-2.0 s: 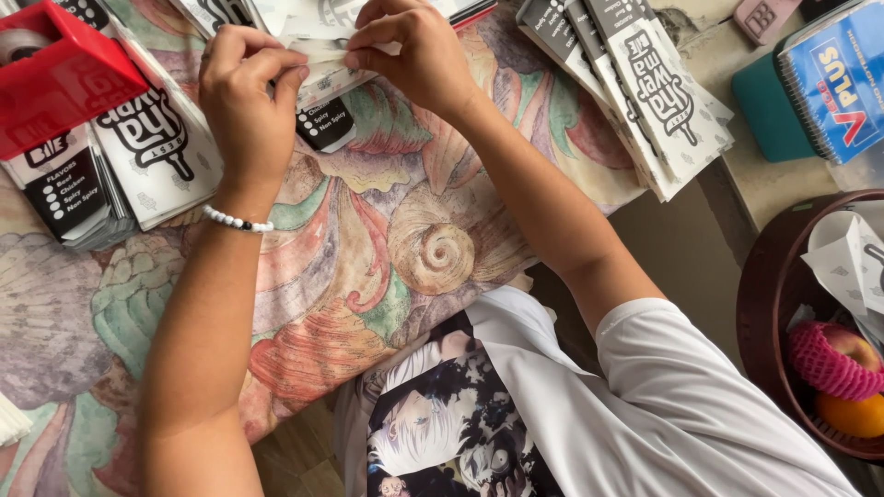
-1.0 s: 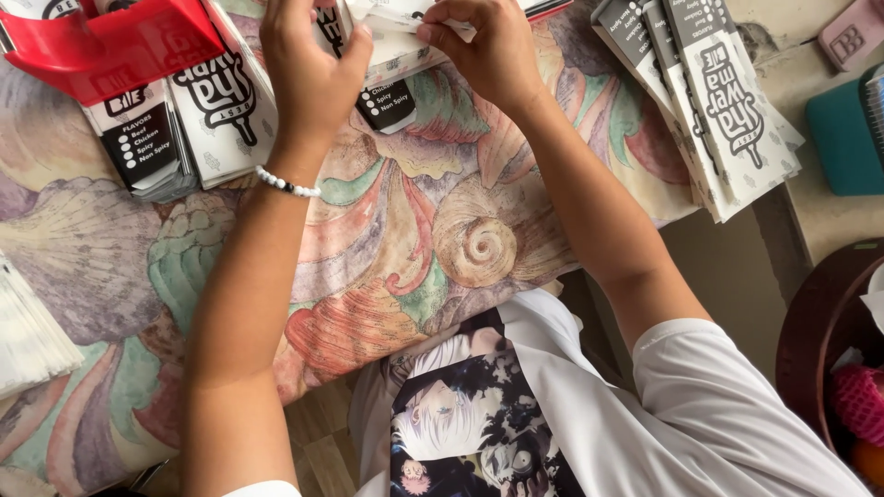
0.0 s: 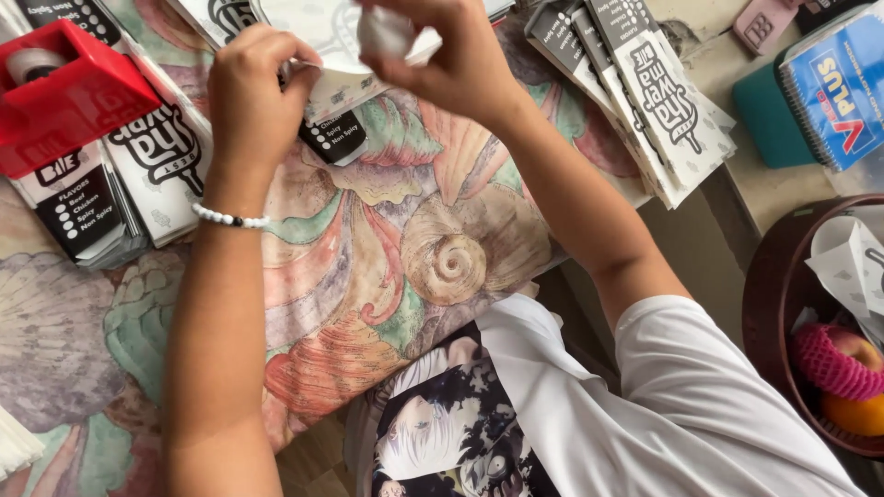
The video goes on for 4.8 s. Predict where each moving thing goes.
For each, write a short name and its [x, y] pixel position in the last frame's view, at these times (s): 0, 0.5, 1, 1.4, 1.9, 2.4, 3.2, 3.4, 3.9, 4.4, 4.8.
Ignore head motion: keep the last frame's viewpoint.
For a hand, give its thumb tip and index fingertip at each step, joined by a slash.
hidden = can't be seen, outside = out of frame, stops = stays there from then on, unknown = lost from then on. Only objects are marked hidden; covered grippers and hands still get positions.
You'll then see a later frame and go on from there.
white printed shawarma wrapper sheet: [329, 25] [360, 22] [415, 18] [386, 144] [377, 168] [396, 185] [378, 137] [389, 147] [400, 148] [400, 146] [398, 142]
small white bottle: [385, 32] [379, 19] [375, 8] [372, 2] [372, 2] [372, 2] [372, 2] [372, 2] hidden hidden hidden
left hand: [312, 60]/[312, 64] outside outside [290, 174]/[304, 171] [290, 197]/[259, 210] [304, 209]/[302, 190] [318, 197]/[313, 172] [318, 199]/[320, 170] [317, 194]/[315, 165] [331, 189]/[328, 182] [320, 189]/[324, 181]

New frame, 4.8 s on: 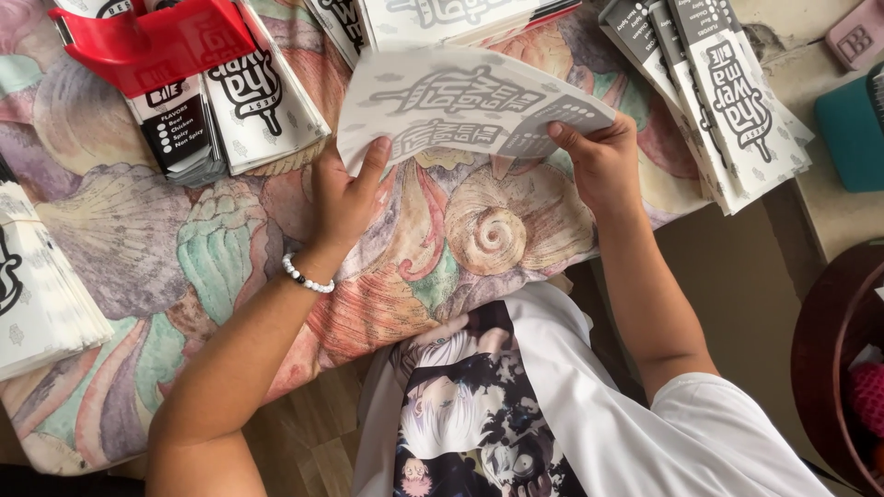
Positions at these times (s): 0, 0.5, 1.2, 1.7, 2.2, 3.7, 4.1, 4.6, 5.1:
white printed shawarma wrapper sheet: [463, 109] [447, 110] [432, 98] [478, 216] [464, 223] [459, 223] [462, 222] [464, 228] [463, 231]
left hand: [386, 140]/[389, 137] [384, 145]/[387, 128] [380, 145]/[391, 138] [369, 205]/[341, 150] [398, 155]/[405, 139] [380, 155]/[393, 141] [376, 155]/[391, 146] [390, 151]/[404, 145] [382, 156]/[385, 169]
right hand: [541, 125]/[554, 109] [527, 84]/[540, 42] [508, 50]/[504, 50] [485, 127]/[486, 128] [469, 142]/[469, 148] [481, 146]/[464, 144] [497, 145]/[462, 145] [481, 169]/[454, 147] [481, 167]/[456, 162]

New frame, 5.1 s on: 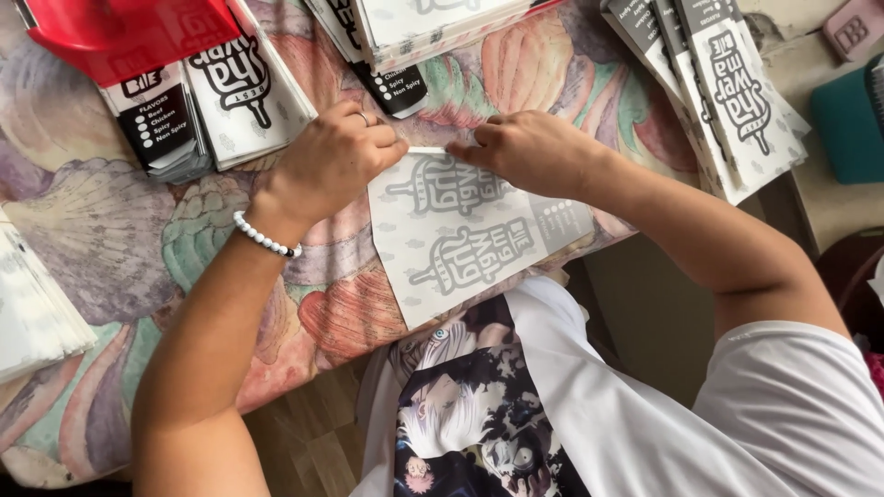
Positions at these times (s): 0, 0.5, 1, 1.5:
left hand: [381, 147]/[385, 161] [386, 150]/[383, 167] [366, 157]/[362, 159] [406, 175]/[422, 139]
right hand: [485, 158]/[459, 152] [494, 163]/[438, 152] [494, 143]/[425, 143] [487, 147]/[424, 143]

